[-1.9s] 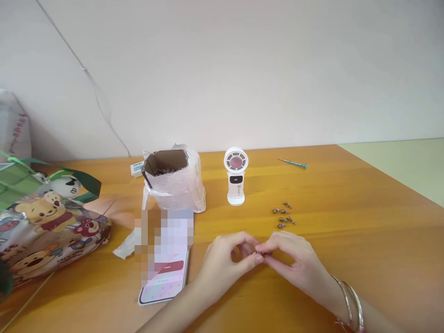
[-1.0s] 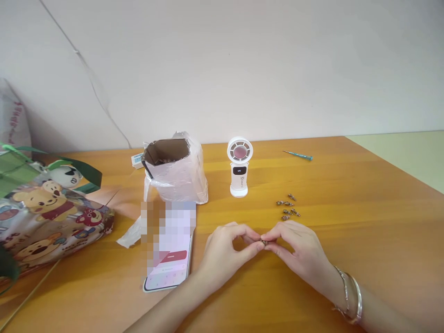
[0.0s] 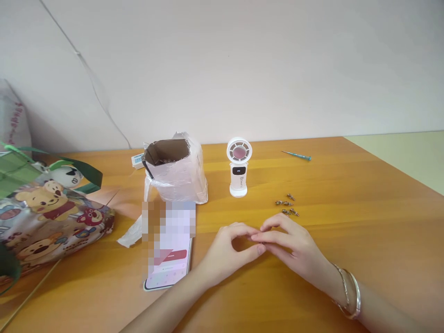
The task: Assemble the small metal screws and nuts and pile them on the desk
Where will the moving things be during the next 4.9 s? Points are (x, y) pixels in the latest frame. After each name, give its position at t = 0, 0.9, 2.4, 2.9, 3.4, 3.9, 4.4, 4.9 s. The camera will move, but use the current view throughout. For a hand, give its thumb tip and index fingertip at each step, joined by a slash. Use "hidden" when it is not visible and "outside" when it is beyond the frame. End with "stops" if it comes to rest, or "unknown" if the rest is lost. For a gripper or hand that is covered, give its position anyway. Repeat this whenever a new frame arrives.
small metal screw and nut assembly: (263, 240) (263, 240) (267, 254) (259, 244) (261, 241) (264, 251) (265, 242) (267, 255)
left hand: (265, 248)/(266, 247) (260, 242)/(263, 244) (261, 260)/(261, 260) (256, 247)/(253, 250) (258, 241)/(259, 245) (256, 255)/(256, 257) (263, 245)/(257, 253) (268, 265)/(262, 260)
right hand: (266, 244)/(253, 240) (267, 242)/(261, 242) (270, 253)/(264, 256) (264, 249)/(263, 248) (266, 242)/(263, 241) (270, 254)/(267, 253) (270, 245)/(264, 246) (275, 243)/(269, 252)

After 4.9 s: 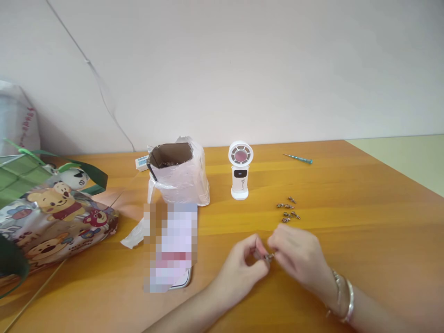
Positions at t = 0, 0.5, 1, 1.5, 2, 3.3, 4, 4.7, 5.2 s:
small metal screw and nut assembly: (268, 257) (261, 249) (261, 244) hidden hidden (262, 241) (266, 247) (268, 251) (268, 263)
left hand: (269, 267)/(263, 262) (256, 255)/(255, 253) (256, 247)/(257, 248) (262, 254)/(259, 267) (265, 258)/(263, 269) (260, 244)/(263, 250) (264, 249)/(266, 252) (268, 254)/(268, 258) (261, 267)/(257, 265)
right hand: (276, 246)/(270, 254) (267, 251)/(265, 250) (268, 246)/(266, 247) (271, 262)/(272, 259) (267, 258)/(273, 260) (269, 243)/(265, 245) (269, 250)/(265, 249) (272, 254)/(271, 253) (273, 260)/(272, 270)

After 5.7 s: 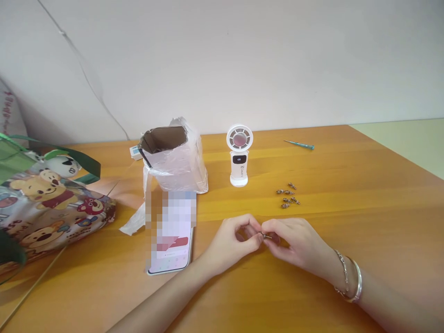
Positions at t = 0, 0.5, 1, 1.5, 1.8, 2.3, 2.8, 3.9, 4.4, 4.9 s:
small metal screw and nut assembly: (266, 236) (262, 229) (262, 227) (261, 225) (261, 223) (263, 225) hidden (262, 226) (258, 222) (262, 225)
left hand: (262, 238)/(261, 241) (256, 234)/(258, 232) (254, 236)/(256, 247) (254, 237)/(256, 246) (257, 228)/(255, 230) (264, 229)/(259, 237) (263, 230)/(258, 239) (259, 227)/(256, 235) (255, 223)/(254, 231) (260, 229)/(257, 233)
right hand: (270, 236)/(268, 242) (268, 233)/(267, 235) (271, 241)/(274, 243) (267, 239)/(268, 243) (266, 230)/(265, 235) (268, 229)/(268, 235) (266, 229)/(266, 239) (266, 231)/(265, 238) (274, 225)/(271, 231) (268, 231)/(258, 226)

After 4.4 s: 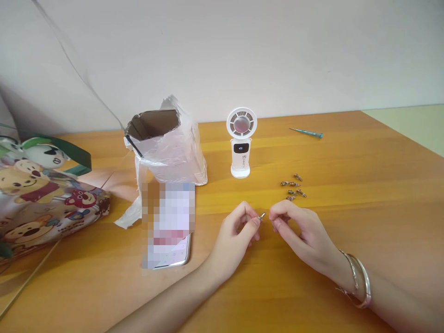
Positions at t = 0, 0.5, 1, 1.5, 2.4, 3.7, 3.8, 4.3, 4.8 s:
small metal screw and nut assembly: (261, 216) (265, 220) (272, 232) (273, 235) (266, 224) (263, 225) (264, 225) (268, 220) hidden
left hand: (258, 218)/(256, 226) (263, 224)/(259, 229) (270, 231)/(266, 239) (270, 234)/(266, 240) (263, 223)/(266, 226) (258, 229)/(262, 226) (258, 229)/(263, 228) (264, 224)/(263, 229) (261, 231)/(256, 232)
right hand: (278, 220)/(275, 227) (271, 227)/(261, 222) (270, 235)/(274, 234) (272, 237)/(277, 236) (272, 224)/(266, 226) (272, 229)/(269, 232) (272, 228)/(269, 232) (272, 223)/(267, 225) (266, 228)/(266, 238)

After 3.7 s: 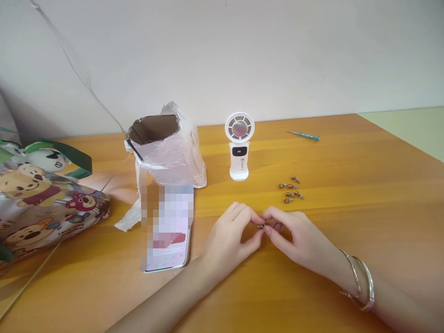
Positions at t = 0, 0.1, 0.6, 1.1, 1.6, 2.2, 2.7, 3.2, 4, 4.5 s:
left hand: (257, 231)/(260, 228) (257, 231)/(261, 230) (262, 226)/(262, 231) (259, 233)/(255, 234) (264, 228)/(257, 234) (256, 230)/(254, 232) (256, 237)/(256, 238) (252, 229)/(252, 236) (260, 228)/(258, 228) (260, 229)/(260, 234)

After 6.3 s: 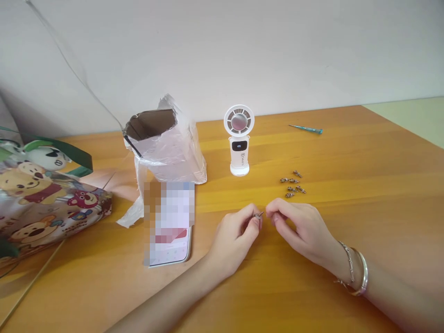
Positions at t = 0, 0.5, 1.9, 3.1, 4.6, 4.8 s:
small metal screw and nut assembly: (259, 215) (260, 217) (266, 229) (265, 224) hidden hidden
left hand: (256, 219)/(255, 233) (255, 225)/(257, 229) (254, 230)/(257, 232) (254, 224)/(250, 230) (247, 214)/(245, 220) (243, 215)/(243, 221)
right hand: (279, 217)/(273, 222) (276, 218)/(271, 220) (272, 236)/(272, 232) (271, 228)/(276, 233) (249, 211)/(251, 215) (248, 209)/(251, 215)

